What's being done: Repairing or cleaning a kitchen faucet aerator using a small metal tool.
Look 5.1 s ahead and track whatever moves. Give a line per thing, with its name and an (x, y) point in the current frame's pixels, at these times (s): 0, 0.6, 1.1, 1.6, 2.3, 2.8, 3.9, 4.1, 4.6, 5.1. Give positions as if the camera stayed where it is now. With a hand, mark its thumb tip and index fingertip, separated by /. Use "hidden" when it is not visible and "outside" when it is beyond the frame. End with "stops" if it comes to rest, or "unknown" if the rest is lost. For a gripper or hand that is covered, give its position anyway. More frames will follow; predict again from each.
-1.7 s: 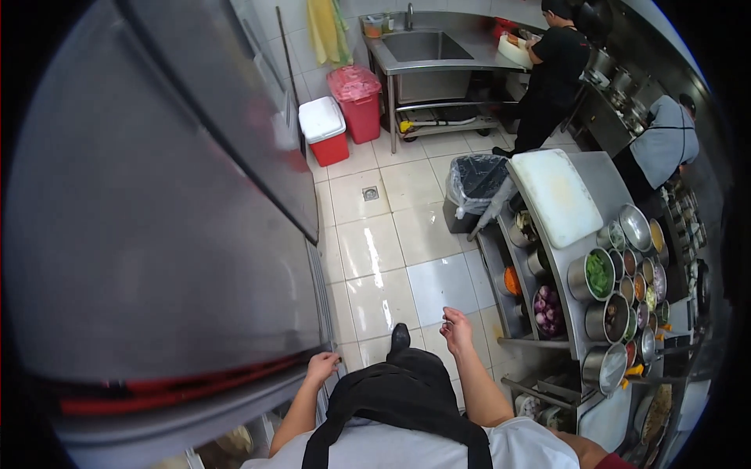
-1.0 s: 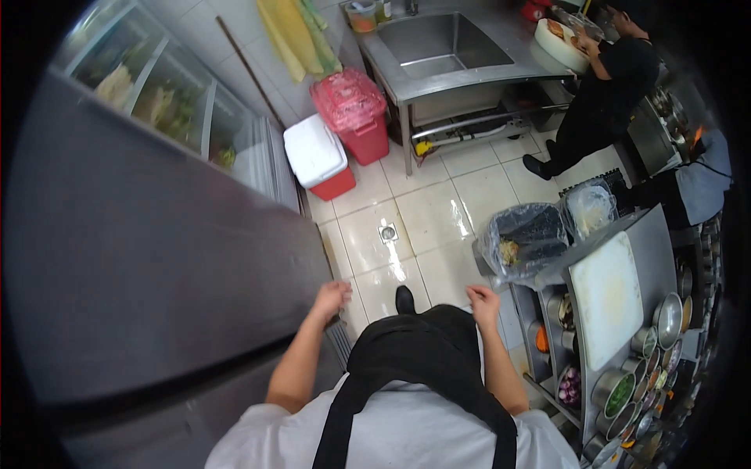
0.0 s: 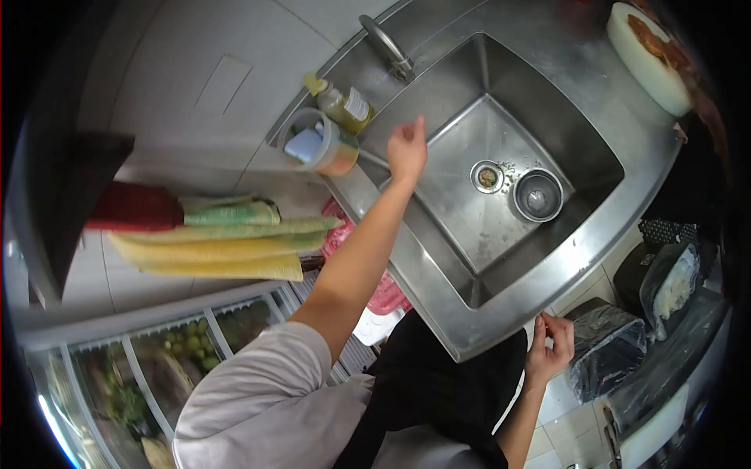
metal faucet lever handle: (406, 76) (400, 79) (395, 80) (415, 109) (464, 171) (447, 181) stops
small metal hex key: hidden hidden (427, 86) (443, 110) (485, 205) (471, 212) (464, 202) (464, 204) (476, 207) (475, 209)
left hand: (421, 118)/(414, 129) (386, 85)/(408, 84) (376, 81)/(401, 90) (393, 118)/(420, 119) (458, 184)/(484, 188) (445, 189)/(474, 193) (434, 175)/(464, 185) stops
right hand: (543, 317)/(546, 314) (502, 151)/(503, 146) (425, 87)/(424, 85) (441, 113)/(441, 107) (486, 213)/(491, 201) (474, 218)/(476, 206) (464, 225)/(465, 204) (466, 220)/(466, 202) (482, 214)/(497, 209) (480, 211)/(487, 216)

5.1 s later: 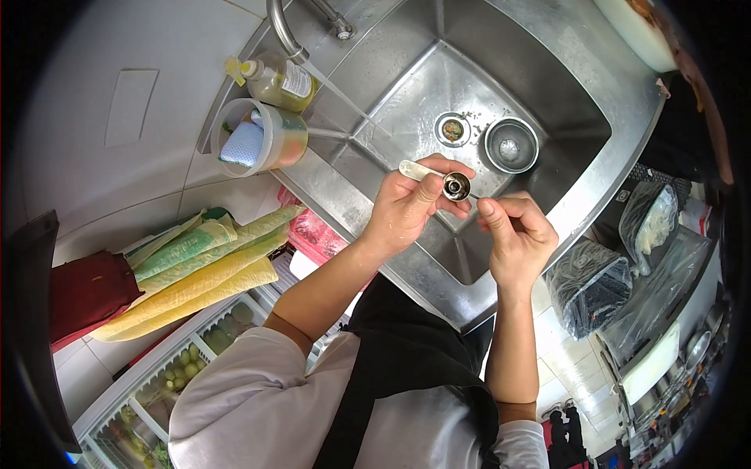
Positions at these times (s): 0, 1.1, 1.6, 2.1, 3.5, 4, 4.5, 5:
metal faucet lever handle: (452, 185) (442, 178) (429, 161) (384, 90) (353, 51) (350, 47) stops
small metal hex key: (474, 198) (467, 190) (453, 162) (408, 92) (367, 52) (362, 48) stops
left hand: (430, 175)/(464, 171) (420, 169)/(453, 166) (420, 152)/(435, 137) (382, 94)/(387, 78) (342, 46)/(354, 56) (337, 42)/(351, 57) (338, 42)/(353, 54) (344, 44)/(353, 52)
right hand: (480, 202)/(488, 205) (478, 195)/(477, 184) (459, 159)/(459, 154) (414, 92)/(416, 89) (375, 53)/(377, 50) (370, 44)/(372, 43) (369, 40)/(370, 39) (371, 38)/(370, 37)

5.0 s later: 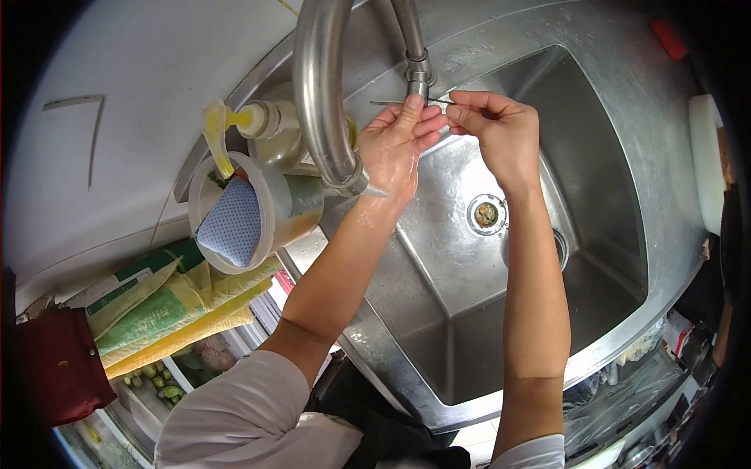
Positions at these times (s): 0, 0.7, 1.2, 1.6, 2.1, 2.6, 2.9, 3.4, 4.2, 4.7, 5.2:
metal faucet lever handle: (418, 91) (419, 86) (417, 85) (417, 88) (417, 86) (416, 85) (415, 88) (413, 86) (392, 84) stops
small metal hex key: (440, 101) (439, 94) (440, 96) (442, 98) (437, 98) (432, 99) (433, 96) (435, 96) (415, 99) (415, 98) (410, 93)
left hand: (415, 95)/(421, 107) (417, 89)/(422, 103) (416, 89)/(420, 101) (414, 90)/(418, 105) (414, 91)/(418, 104) (414, 90)/(418, 106) (411, 90)/(415, 106) (406, 88)/(414, 104) (374, 76)/(397, 96) (375, 78)/(398, 99) (373, 80)/(394, 103)
right hand: (455, 102)/(453, 97) (454, 98)/(457, 91) (457, 99)/(458, 96) (454, 108)/(457, 100) (450, 92)/(455, 99) (441, 94)/(450, 91) (447, 92)/(451, 82) (452, 99)/(458, 92) (429, 102)/(431, 97) (429, 88)/(422, 92) (418, 87)/(419, 107)

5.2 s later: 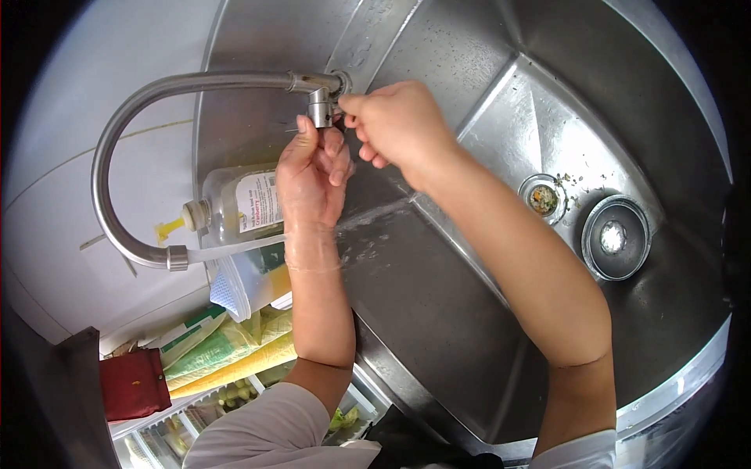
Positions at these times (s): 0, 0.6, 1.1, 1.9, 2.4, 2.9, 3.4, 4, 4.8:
small metal hex key: (338, 113) (354, 117) (345, 118) (342, 118) (344, 118) (345, 119) (340, 119) (341, 115) hidden
left hand: (296, 120)/(332, 130) (310, 115)/(346, 117) (302, 116)/(342, 114) (309, 115)/(338, 131) (316, 113)/(342, 126) (312, 112)/(345, 123) (309, 115)/(337, 130) (298, 109)/(329, 145) (328, 117)/(365, 132)
right hand: (340, 102)/(360, 120) (358, 112)/(365, 111) (369, 124)/(366, 114) (374, 132)/(376, 127) (374, 120)/(371, 114) (362, 115)/(369, 108) (348, 115)/(366, 125) (378, 118)/(381, 115) (367, 122)/(367, 112)

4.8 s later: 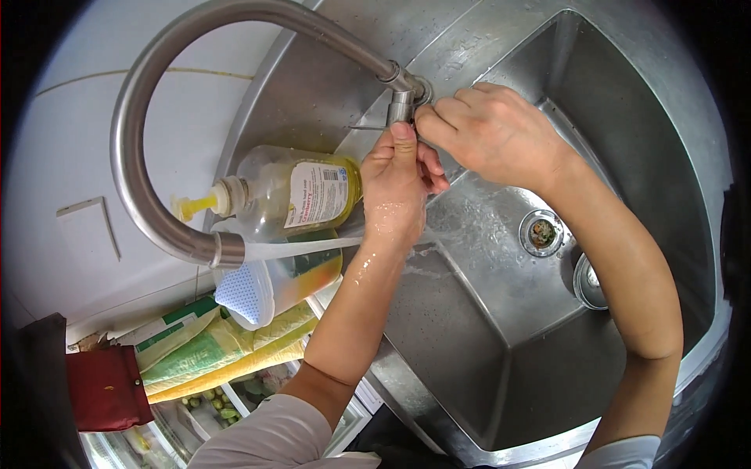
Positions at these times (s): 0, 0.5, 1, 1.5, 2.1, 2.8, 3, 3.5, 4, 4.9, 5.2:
metal faucet lever handle: (400, 115) (392, 114) (393, 115) (390, 115) (396, 114) (395, 117) (394, 115) (398, 117) (439, 202) (532, 268) (532, 266)
small metal hex key: hidden hidden hidden hidden (413, 123) (405, 136) (414, 148) (436, 182) (457, 218) (548, 279) (543, 279)
left hand: (397, 121)/(426, 144) (387, 120)/(420, 135) (380, 121)/(418, 141) (384, 121)/(416, 141) (383, 118)/(417, 156) (362, 115)/(412, 134) (372, 115)/(403, 144) (383, 104)/(407, 124) (405, 191)/(463, 180) (514, 256)/(547, 245) (513, 253)/(545, 249)
right hand: (441, 137)/(445, 128) (420, 127)/(428, 131) (440, 146)/(446, 137) (413, 123)/(426, 140) (430, 129)/(441, 131) (433, 142)/(429, 129) (431, 142)/(436, 136) (437, 133)/(436, 130) (471, 213)/(479, 218) (547, 283)/(555, 276) (546, 282)/(551, 275)

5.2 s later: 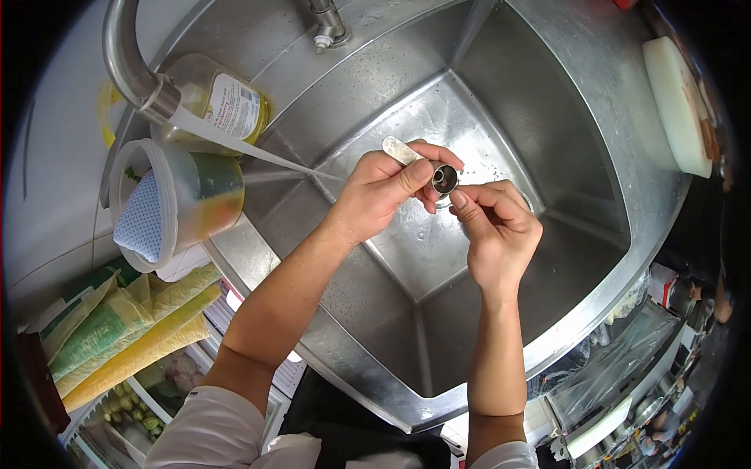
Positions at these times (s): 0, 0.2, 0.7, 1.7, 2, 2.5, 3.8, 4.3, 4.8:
right hand: (456, 197)/(460, 191) (460, 196)/(459, 189) (458, 202)/(454, 199) (458, 203)/(468, 200) (458, 205)/(466, 200) (457, 202)/(459, 196) (463, 194)/(465, 183) (468, 193)/(473, 180) (476, 196)/(478, 190)

